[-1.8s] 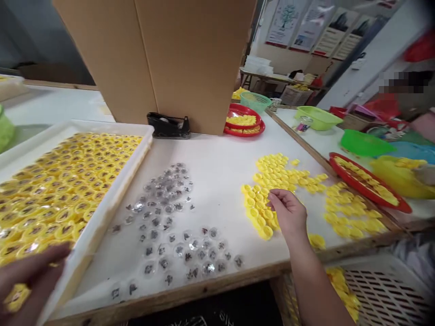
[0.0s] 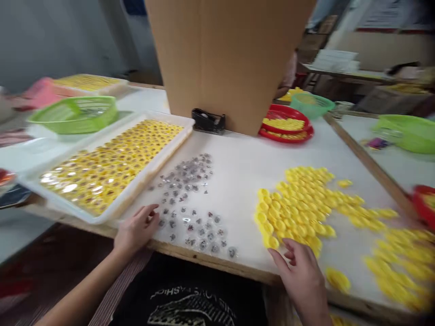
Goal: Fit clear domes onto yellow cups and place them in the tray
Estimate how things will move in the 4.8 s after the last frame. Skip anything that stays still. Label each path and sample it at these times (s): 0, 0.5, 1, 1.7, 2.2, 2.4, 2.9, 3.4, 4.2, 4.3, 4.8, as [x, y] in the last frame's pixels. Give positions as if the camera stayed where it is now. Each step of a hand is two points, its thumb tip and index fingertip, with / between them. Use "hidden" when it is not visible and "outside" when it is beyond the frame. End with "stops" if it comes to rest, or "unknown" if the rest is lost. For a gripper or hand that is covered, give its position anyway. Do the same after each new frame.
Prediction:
bunch of clear domes: [203, 234] [201, 234] [197, 225] [213, 200] [213, 196] stops
yellow cup: hidden hidden hidden hidden hidden hidden [260, 209] [199, 199] [197, 195] stops
left hand: [158, 215]/[158, 208] [162, 235]/[177, 206] [189, 236]/[204, 211] [207, 223]/[219, 208] [205, 204]/[210, 200] [205, 207]/[210, 205] [203, 204]/[207, 203] [197, 191]/[205, 193] [196, 190]/[201, 191] [197, 191]/[201, 194] [197, 193]/[201, 190]
right hand: [273, 247]/[281, 241] [234, 254]/[224, 234] [205, 235]/[196, 223] [265, 210]/[270, 214] [263, 207]/[263, 214] [261, 206]/[261, 213] [268, 212]/[258, 208] [203, 200]/[203, 192] [208, 192]/[198, 190] [204, 197]/[196, 191] [201, 199]/[197, 193]

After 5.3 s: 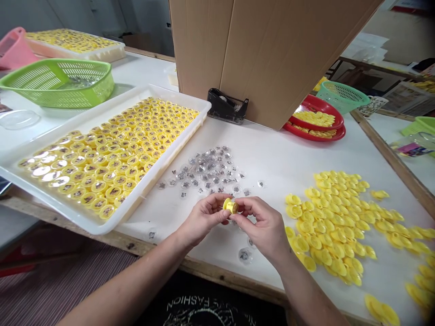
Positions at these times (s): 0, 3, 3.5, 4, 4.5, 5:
yellow cup: [293, 200] [293, 200] [292, 198] [235, 206] [229, 204] [229, 204]
right hand: [235, 214]/[233, 205] [302, 205]/[297, 201] [294, 198]/[293, 197] [257, 200]/[257, 199] [266, 197]/[266, 199] [268, 187]/[265, 182]

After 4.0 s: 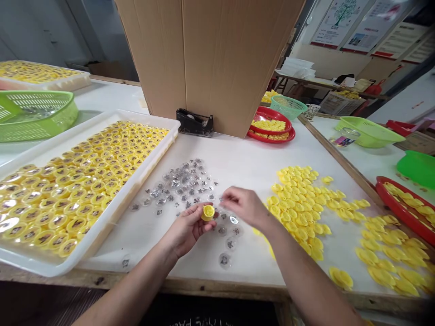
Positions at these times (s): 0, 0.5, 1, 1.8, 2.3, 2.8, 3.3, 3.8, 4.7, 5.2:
yellow cup: [208, 213] [203, 212] [203, 212] [204, 215] [204, 213] [204, 213] [206, 215] [202, 216] [107, 157] hidden
clear dome: [233, 188] [233, 188] [233, 188] [209, 210] [206, 213] [204, 212] [205, 214] [202, 215] [106, 156] hidden
left hand: [205, 206]/[212, 205] [199, 207]/[205, 204] [198, 206]/[204, 203] [201, 212]/[208, 203] [202, 214]/[206, 203] [204, 216]/[206, 204] [206, 219]/[207, 207] [206, 217]/[205, 212] [118, 162]/[116, 157] [115, 180]/[124, 177]
right hand: [226, 203]/[227, 202] [237, 199]/[237, 201] [238, 189]/[235, 186] [211, 217]/[208, 207] [211, 218]/[204, 209] [211, 220]/[203, 207] [210, 219]/[206, 212] [205, 221]/[204, 210] [219, 210]/[218, 199] [254, 213]/[254, 205]

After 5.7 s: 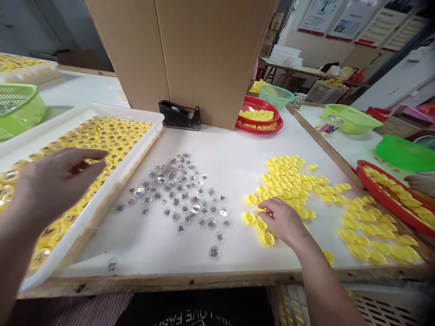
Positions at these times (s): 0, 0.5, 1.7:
yellow cup: [261, 209] [219, 216] [194, 217]
left hand: [102, 164]/[104, 155] [206, 215]/[209, 209] [192, 212]/[194, 208]
right hand: [263, 212]/[260, 211] [218, 220]/[225, 219] [213, 208]/[207, 210]

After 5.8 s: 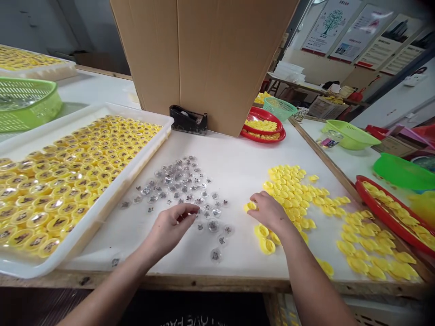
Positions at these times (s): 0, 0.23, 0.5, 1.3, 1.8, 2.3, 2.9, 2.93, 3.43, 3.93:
yellow cup: [251, 207] [222, 216] [217, 216] [200, 215] [198, 212] [199, 212] [201, 220] [201, 220] [202, 214] [202, 216]
clear dome: hidden hidden hidden [215, 212] [200, 211] [200, 211] [202, 219] [202, 219] [202, 213] [203, 215]
left hand: [197, 214]/[199, 210] [206, 215]/[209, 207] unknown
right hand: [252, 209]/[250, 203] [224, 220]/[218, 212] [211, 218]/[210, 205] [221, 218]/[215, 208] [207, 217]/[204, 212] [208, 217]/[206, 204] [205, 222]/[203, 218] [205, 221]/[204, 218] [208, 219]/[202, 207] [209, 220]/[203, 212]

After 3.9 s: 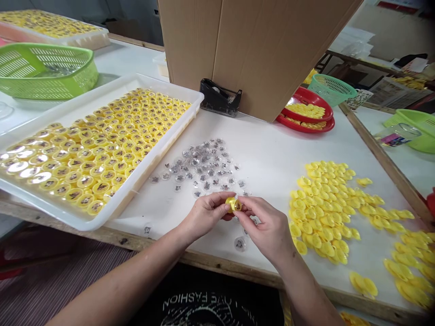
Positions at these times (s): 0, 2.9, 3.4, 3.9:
yellow cup: hidden [302, 245] [269, 218] [226, 199]
right hand: [240, 211]/[235, 201] [304, 243]/[305, 240] [271, 222]/[274, 217] [261, 227]/[253, 216]

